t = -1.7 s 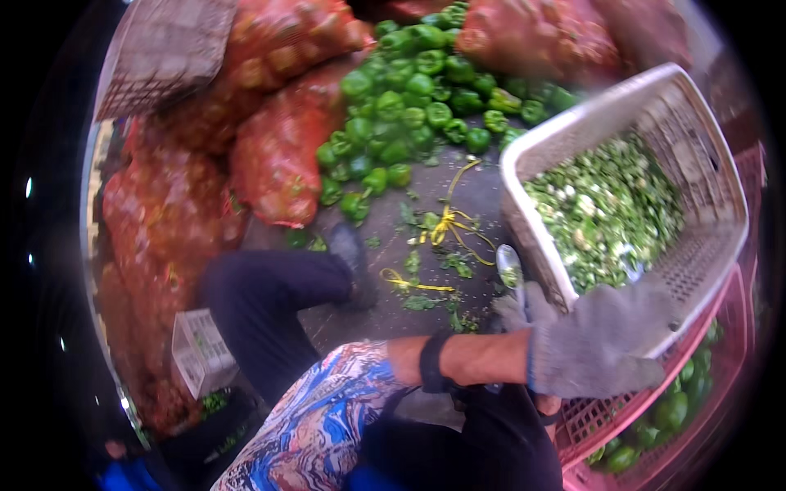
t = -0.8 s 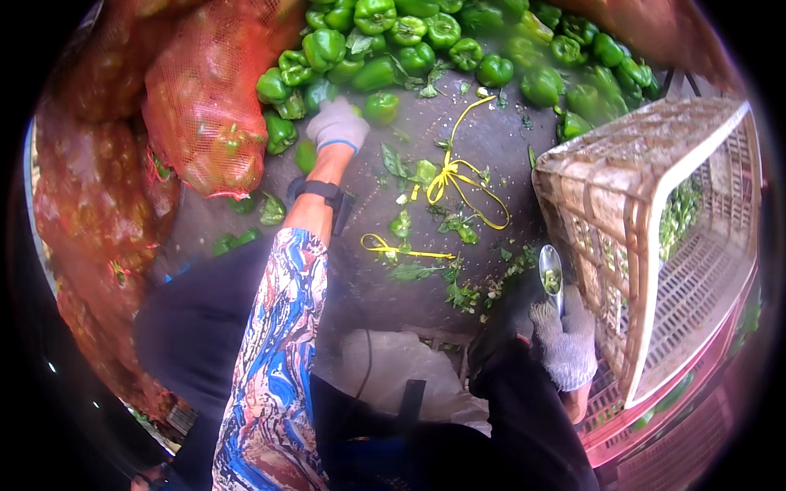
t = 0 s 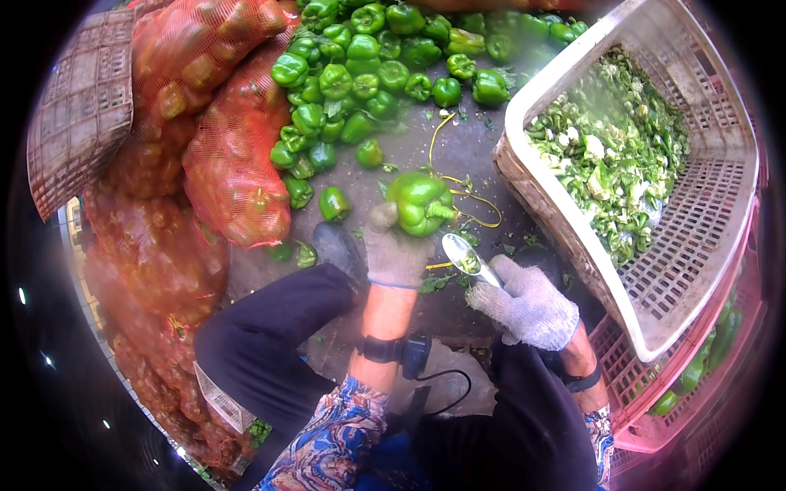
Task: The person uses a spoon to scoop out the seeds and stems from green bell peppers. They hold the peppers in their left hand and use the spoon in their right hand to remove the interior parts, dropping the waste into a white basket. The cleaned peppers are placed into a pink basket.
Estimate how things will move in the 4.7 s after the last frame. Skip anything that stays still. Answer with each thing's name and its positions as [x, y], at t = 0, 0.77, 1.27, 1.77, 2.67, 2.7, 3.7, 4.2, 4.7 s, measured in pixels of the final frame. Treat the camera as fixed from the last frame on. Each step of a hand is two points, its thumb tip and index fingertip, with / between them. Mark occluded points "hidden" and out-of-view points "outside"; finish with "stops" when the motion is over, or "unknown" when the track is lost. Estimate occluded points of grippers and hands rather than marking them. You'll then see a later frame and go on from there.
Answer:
green bell pepper: [419, 203] [424, 221] [424, 226] [422, 225] [418, 235] [418, 235] [439, 212] [466, 243] [472, 235]
metal spoon: [467, 259] [466, 251] [464, 259] [455, 255] [449, 260] [449, 259] [484, 238] [499, 274] [507, 263]
left hand: [385, 209]/[414, 174] [383, 202]/[412, 191] [380, 200]/[411, 193] [392, 195]/[419, 194] [421, 216]/[424, 207] [421, 216]/[423, 205] [445, 220]/[444, 169] [484, 292]/[491, 208] [488, 281]/[493, 202]
right hand: [471, 289]/[489, 289] [470, 280]/[482, 292] [467, 287]/[486, 292] [456, 284]/[467, 297] [450, 282]/[464, 294] [449, 283]/[463, 296] [485, 267]/[492, 285] [497, 304]/[511, 299] [502, 296]/[504, 310]

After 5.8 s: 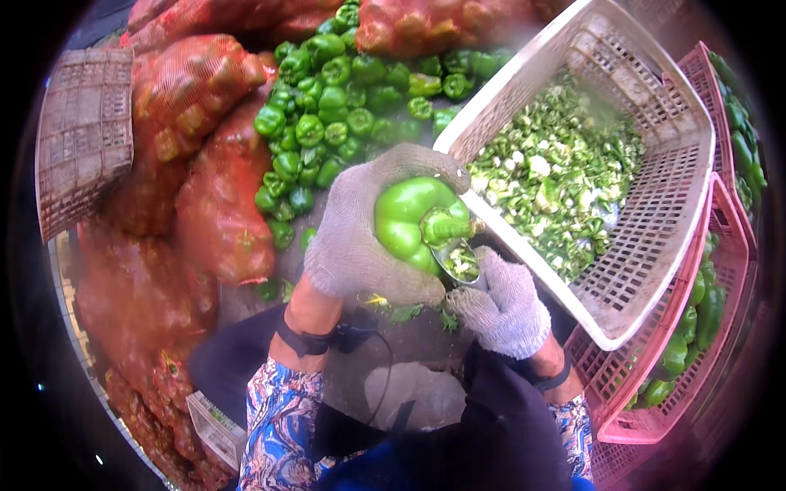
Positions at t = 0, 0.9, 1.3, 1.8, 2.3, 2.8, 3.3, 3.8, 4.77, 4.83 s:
green bell pepper: [420, 222] [531, 186] [520, 190] [549, 198] [575, 209] [554, 242] [534, 222] stops
metal spoon: [461, 264] [537, 255] [532, 263] [571, 255] [615, 268] [559, 284] [540, 256] [553, 257] [560, 250] [560, 250]
left hand: [445, 287]/[456, 179] [546, 269]/[570, 164] [536, 275]/[555, 167] [569, 229]/[579, 176] [577, 256]/[597, 173] [546, 271]/[594, 209] [540, 244]/[565, 190] [539, 241]/[560, 184] [546, 262]/[567, 197] [545, 261]/[562, 190]
right hand: [444, 303]/[464, 275] [496, 274]/[533, 269] [499, 289]/[538, 285] [550, 263]/[548, 239] [605, 303]/[585, 313] [566, 323]/[551, 338] [549, 303]/[529, 321] [558, 283]/[538, 314] [542, 296]/[537, 298] [550, 290]/[533, 297]

